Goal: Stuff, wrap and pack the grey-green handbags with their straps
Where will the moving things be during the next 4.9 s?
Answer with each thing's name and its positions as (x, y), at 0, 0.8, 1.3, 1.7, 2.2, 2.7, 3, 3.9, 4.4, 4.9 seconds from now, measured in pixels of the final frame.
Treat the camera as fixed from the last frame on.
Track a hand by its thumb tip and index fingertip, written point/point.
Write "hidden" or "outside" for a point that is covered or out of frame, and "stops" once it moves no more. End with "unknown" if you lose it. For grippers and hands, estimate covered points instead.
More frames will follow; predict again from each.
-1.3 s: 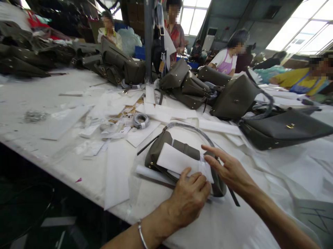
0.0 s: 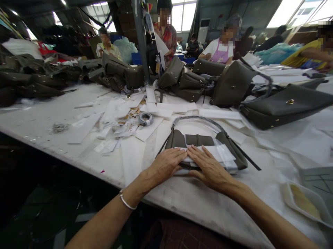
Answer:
grey-green handbag with white foam padding: (205, 151) (205, 150) (205, 151) (203, 149) (203, 148) (203, 148) (198, 144) (196, 143) (194, 144) (187, 144)
translucent wrapping strip: hidden hidden hidden hidden hidden hidden hidden (262, 215) (207, 180) (170, 156)
left hand: (181, 166)/(188, 153) (181, 160)/(185, 156) (181, 162)/(186, 156) (182, 165)/(186, 155) (182, 155)/(188, 150) (184, 158)/(191, 152) (175, 151)/(179, 144) (174, 150)/(180, 143) (175, 151)/(180, 146) (174, 149)/(178, 144)
right hand: (190, 168)/(186, 151) (191, 164)/(186, 152) (194, 165)/(185, 153) (197, 164)/(187, 155) (187, 159)/(188, 146) (198, 163)/(197, 155) (289, 191)/(301, 179) (268, 194)/(265, 198) outside (175, 119)/(178, 123)

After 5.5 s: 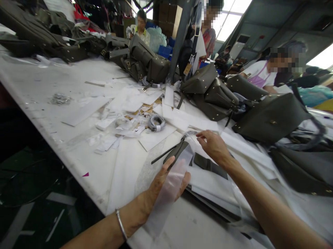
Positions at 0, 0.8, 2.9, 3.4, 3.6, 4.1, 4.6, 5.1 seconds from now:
grey-green handbag with white foam padding: (206, 180) (209, 187) (214, 155) (218, 190) (223, 206) (231, 210) (228, 209) (227, 209)
translucent wrapping strip: (172, 185) (183, 183) (176, 167) (190, 185) (194, 203) (199, 206) (197, 195) (196, 195)
left hand: (184, 181)/(190, 174) (181, 181)/(187, 178) (169, 165)/(173, 152) (181, 183)/(194, 179) (188, 196)/(200, 193) (189, 199)/(201, 198) (183, 197)/(196, 196) (195, 202)/(195, 201)
right hand: (199, 140)/(195, 137) (196, 175)/(183, 172) (181, 168)/(180, 165) (187, 209)/(185, 214) (187, 229)/(186, 230) (219, 239)/(214, 216) (202, 217)/(194, 215) (192, 223)/(189, 215)

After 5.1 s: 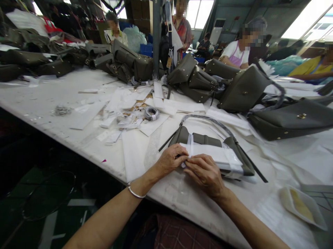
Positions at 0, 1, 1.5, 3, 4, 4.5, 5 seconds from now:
translucent wrapping strip: (188, 152) (189, 156) (189, 158) (189, 149) (190, 143) (192, 145) (197, 148)
left hand: (189, 157)/(189, 157) (187, 159)/(189, 159) (187, 159)/(189, 159) (193, 159)/(189, 158) (197, 164)/(197, 155) (193, 164)/(198, 157) (198, 167)/(198, 156)
right hand: (188, 169)/(185, 165) (193, 207)/(185, 194) (181, 189)/(181, 192) (193, 155)/(187, 157) (191, 146)/(190, 147) (321, 177)/(311, 171) outside

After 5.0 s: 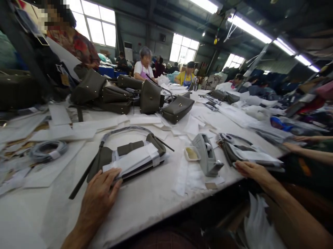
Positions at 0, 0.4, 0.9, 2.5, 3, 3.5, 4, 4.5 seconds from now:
translucent wrapping strip: (116, 163) (115, 163) (114, 163) (114, 164) (112, 165) (107, 166) (109, 176) (110, 168)
left hand: (120, 181)/(120, 171) (120, 181)/(120, 171) (119, 181)/(120, 171) (123, 184)/(122, 175) (118, 184)/(121, 175) (116, 186)/(120, 172) stops
right hand: (235, 162)/(234, 165) (214, 154)/(214, 160) (221, 153)/(223, 156) (198, 168)/(196, 170) (146, 169)/(151, 171) (112, 165)/(114, 166) (112, 168)/(113, 171) (114, 159)/(116, 161)

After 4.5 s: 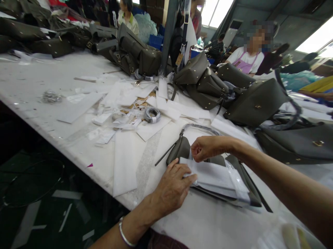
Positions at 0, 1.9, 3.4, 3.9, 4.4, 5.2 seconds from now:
grey-green handbag with white foam padding: (212, 176) (211, 176) (205, 183) (204, 190) (209, 200) (211, 203)
translucent wrapping strip: (191, 165) hidden (191, 167) (194, 180) (193, 195) (193, 195)
coiled grey strap: (152, 114) (152, 114) (152, 114) (152, 114) (152, 114) (209, 158)
left hand: (187, 184)/(198, 178) (188, 184)/(198, 175) (202, 206)/(197, 177) (194, 206)/(194, 200) (154, 124)/(158, 120) (194, 143)/(194, 139)

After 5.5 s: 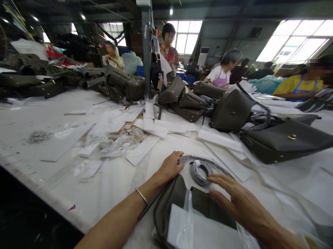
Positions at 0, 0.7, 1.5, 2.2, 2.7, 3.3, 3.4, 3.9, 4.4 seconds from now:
grey-green handbag with white foam padding: (200, 221) (198, 212) (176, 199) stops
long white foam strip: (120, 185) (120, 185) (120, 185) (119, 190) (131, 178) (132, 173) stops
clear plastic scrap: hidden hidden hidden hidden (109, 151) (97, 155) (96, 153) (91, 153) (97, 165)
left hand: (181, 165)/(184, 155) (178, 166)/(185, 158) (176, 144)/(176, 140) (132, 203)/(125, 178) (125, 162)/(128, 154) (100, 138)/(96, 139) (94, 138)/(89, 137) (108, 150)/(111, 152) (92, 140)/(89, 144)
right hand: (212, 190)/(206, 180) (205, 166)/(205, 165) (204, 161)/(204, 162) unknown

